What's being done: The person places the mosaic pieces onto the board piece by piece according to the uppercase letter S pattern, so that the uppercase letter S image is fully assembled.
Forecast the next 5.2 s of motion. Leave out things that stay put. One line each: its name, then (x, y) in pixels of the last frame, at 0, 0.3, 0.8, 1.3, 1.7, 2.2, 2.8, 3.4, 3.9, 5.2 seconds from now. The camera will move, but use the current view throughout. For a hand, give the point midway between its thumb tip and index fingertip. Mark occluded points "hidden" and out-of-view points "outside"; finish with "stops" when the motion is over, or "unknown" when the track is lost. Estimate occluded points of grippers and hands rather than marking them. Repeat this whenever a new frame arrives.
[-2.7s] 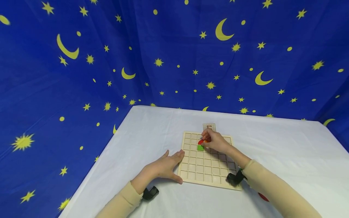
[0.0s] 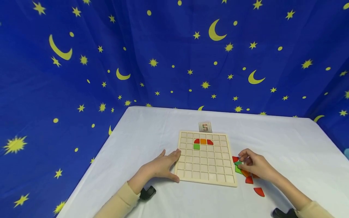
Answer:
dark green quarter-circle tile: (238, 163) (238, 163) (240, 151) (238, 134) (224, 133) (204, 137) (197, 147) (196, 152) stops
right hand: (237, 162) (236, 163) (240, 150) (239, 132) (225, 132) (204, 136) (195, 147) (194, 151) (194, 151) (199, 141)

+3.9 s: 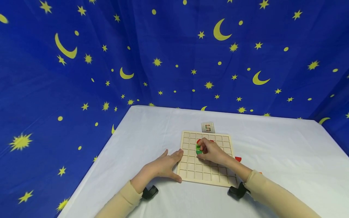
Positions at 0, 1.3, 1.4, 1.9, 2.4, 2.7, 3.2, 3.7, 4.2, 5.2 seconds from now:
orange square tile: (259, 176) (259, 176) (259, 176) (259, 176) (259, 176) (259, 176) (260, 176) (260, 176) (259, 176) (263, 156)
right hand: (196, 151) (202, 142) (206, 142) (230, 143) (251, 155) (256, 167) (257, 174) (258, 174) (258, 174) (263, 157)

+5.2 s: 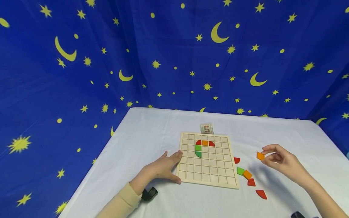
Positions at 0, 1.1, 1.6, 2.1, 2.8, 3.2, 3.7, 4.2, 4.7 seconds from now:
orange square tile: (261, 156) (227, 148) (212, 146) (208, 149) (206, 154) stops
right hand: (261, 157) (227, 148) (213, 146) (208, 148) (204, 153) (204, 153) (204, 154) (204, 154) (211, 143)

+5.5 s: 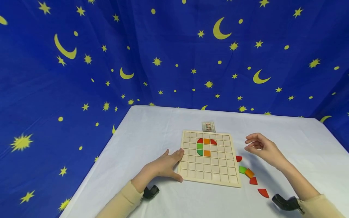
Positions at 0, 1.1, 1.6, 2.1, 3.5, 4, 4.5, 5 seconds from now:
red quarter-circle tile: (239, 159) (239, 156) (239, 154) (238, 154) (222, 142) (214, 146) (213, 153) (214, 153)
right hand: (244, 144) (235, 156) (237, 153) (236, 152) (219, 141) (212, 145) (211, 150) (211, 150)

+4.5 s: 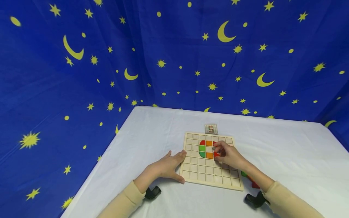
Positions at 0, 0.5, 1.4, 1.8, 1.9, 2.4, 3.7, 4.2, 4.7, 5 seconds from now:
light green square tile: (244, 174) (244, 174) (244, 174) (244, 174) (244, 174) (244, 174) (245, 168) (250, 159) (250, 151) (248, 150)
right hand: (213, 153) (214, 152) (250, 150) (250, 158) (249, 159) (245, 166) (243, 166) (247, 157) (249, 150) (246, 148)

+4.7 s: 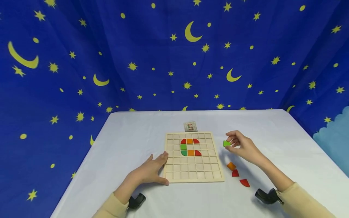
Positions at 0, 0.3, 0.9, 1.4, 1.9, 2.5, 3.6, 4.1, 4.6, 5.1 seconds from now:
light green square tile: (226, 144) (224, 142) (214, 141) (202, 144) (199, 150) (199, 157) stops
right hand: (225, 142) (223, 140) (211, 140) (200, 142) (197, 149) (195, 155) (195, 157) (198, 152) (217, 139) (235, 143)

